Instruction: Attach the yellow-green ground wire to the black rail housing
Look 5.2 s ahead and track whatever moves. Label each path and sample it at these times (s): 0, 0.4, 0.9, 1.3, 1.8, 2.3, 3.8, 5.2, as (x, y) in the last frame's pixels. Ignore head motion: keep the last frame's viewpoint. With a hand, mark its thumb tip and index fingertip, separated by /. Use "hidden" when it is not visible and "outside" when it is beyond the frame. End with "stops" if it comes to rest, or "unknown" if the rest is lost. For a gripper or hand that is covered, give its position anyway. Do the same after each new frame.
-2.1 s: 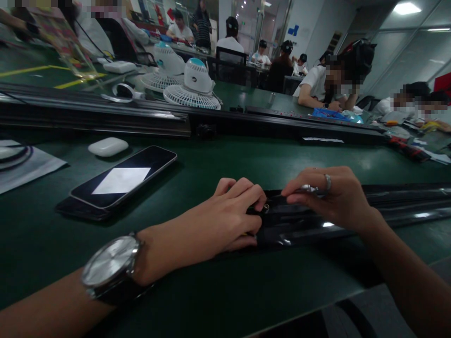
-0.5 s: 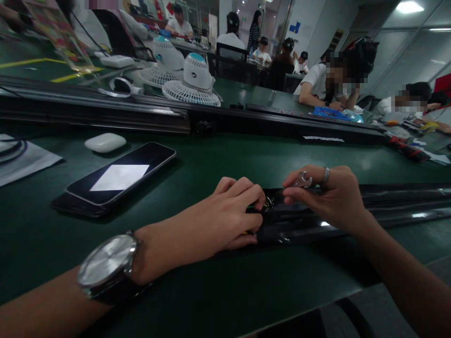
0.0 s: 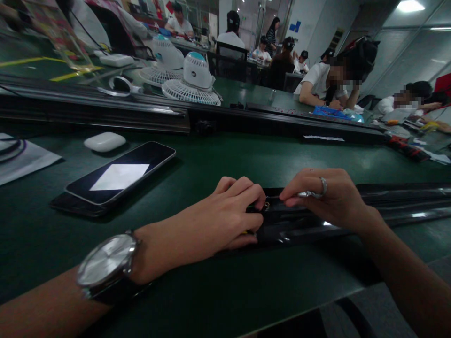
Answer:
silver open-end wrench: (302, 195) (304, 180) (299, 183) (294, 189) (305, 182) (299, 185) (306, 176) (297, 180)
left hand: (258, 237)/(252, 233) (259, 236)/(253, 231) (259, 237)/(253, 232) (258, 238)/(253, 233) (258, 237)/(253, 234) (258, 237)/(252, 234) (260, 220)/(255, 220) (266, 208)/(269, 207)
right hand: (285, 201)/(285, 200) (286, 189)/(292, 187) (276, 197)/(286, 190) (277, 202)/(283, 197) (284, 197)/(292, 188) (276, 197)/(286, 189) (294, 178)/(301, 181) (281, 188)/(281, 192)

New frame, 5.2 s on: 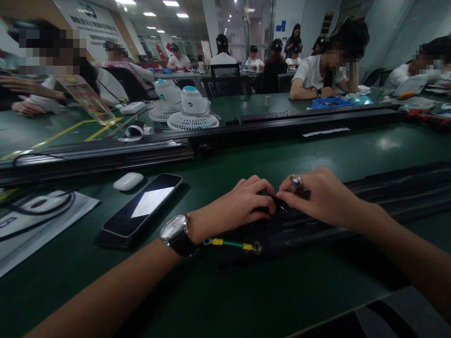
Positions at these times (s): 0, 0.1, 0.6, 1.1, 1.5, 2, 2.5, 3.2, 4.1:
silver open-end wrench: (295, 186) (294, 185) (295, 186) (295, 187) (296, 187) (296, 187) (297, 188) (298, 187) (288, 210)
left hand: (270, 218)/(274, 216) (269, 217)/(273, 216) (267, 216)/(272, 216) (267, 216)/(272, 215) (266, 217)/(272, 215) (268, 218)/(272, 215) (258, 210)/(273, 206) (269, 220)/(276, 198) (271, 221)/(279, 210)
right hand: (280, 196)/(282, 200) (279, 197)/(281, 201) (279, 198)/(282, 202) (278, 199)/(281, 203) (278, 199)/(281, 204) (278, 199)/(281, 203) (279, 199)/(278, 202) (280, 196)/(283, 202) (271, 229)/(275, 231)

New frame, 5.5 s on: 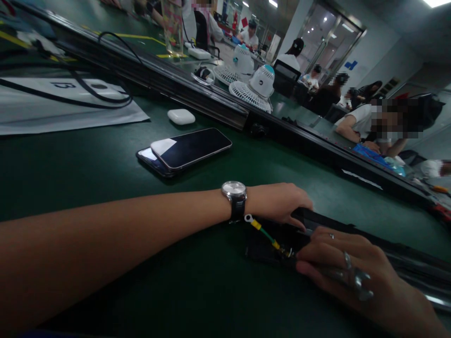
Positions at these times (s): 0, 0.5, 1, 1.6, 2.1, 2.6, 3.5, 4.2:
silver open-end wrench: (333, 272) (338, 255) (331, 269) (338, 266) (352, 270) (338, 262) (339, 265) (343, 260)
right hand: (304, 272)/(299, 270) (310, 267)/(307, 257) (303, 271)/(299, 267) (306, 273)/(305, 265) (320, 270)/(309, 269) (307, 273)/(306, 260) (307, 271)/(307, 260) (312, 266)/(313, 258)

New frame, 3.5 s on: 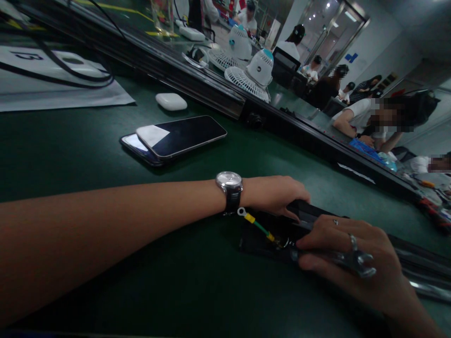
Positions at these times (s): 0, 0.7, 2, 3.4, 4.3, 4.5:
silver open-end wrench: (333, 256) (337, 252) (335, 258) (337, 246) (335, 262) (343, 249)
right hand: (301, 263)/(301, 252) (306, 258)/(307, 250) (304, 260)/(303, 255) (314, 253)/(315, 250) (308, 256)/(306, 260) (317, 250)/(314, 254)

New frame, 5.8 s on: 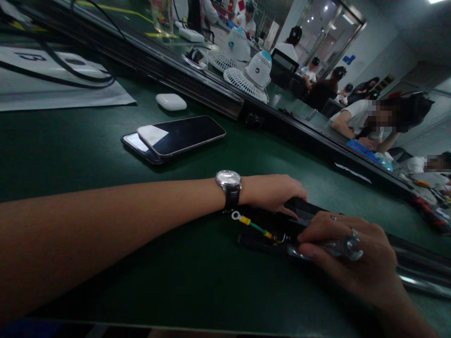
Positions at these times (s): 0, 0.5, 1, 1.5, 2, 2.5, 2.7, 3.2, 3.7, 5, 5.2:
silver open-end wrench: (328, 248) (339, 246) (329, 249) (334, 244) (325, 250) (337, 249) (334, 251) (338, 264) (332, 249) (330, 240) (327, 244)
right hand: (300, 254)/(303, 245) (317, 253)/(313, 253) (305, 254)/(304, 250) (315, 249)/(312, 246) (304, 258)/(303, 250) (313, 251)/(310, 250) (310, 256)/(310, 251) (321, 269)/(311, 267) (309, 263)/(308, 250) (305, 248)/(308, 244) (303, 254)/(305, 245)

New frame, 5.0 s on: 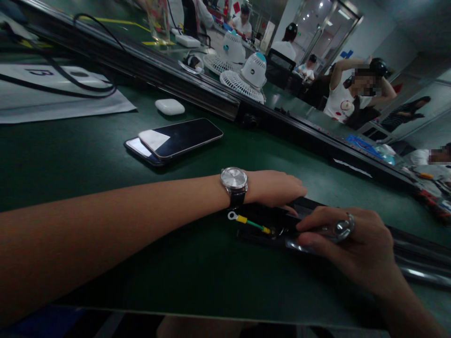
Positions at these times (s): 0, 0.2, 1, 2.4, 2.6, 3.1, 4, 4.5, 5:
silver open-end wrench: (321, 231) (319, 234) (322, 241) (336, 240) (331, 237) (324, 238) (325, 238) (323, 239) (334, 237)
left hand: (293, 210)/(296, 204) (294, 210)/(296, 203) (295, 216)/(297, 205) (290, 217)/(298, 206) (292, 215)/(315, 203) (292, 210)/(293, 211) stops
right hand: (298, 239)/(301, 236) (297, 245)/(298, 237) (299, 251)/(300, 242) (314, 244)/(312, 242) (308, 247)/(311, 241) (303, 247)/(306, 241) (302, 249)/(306, 241) (305, 245)/(302, 241) (320, 246)/(318, 242)

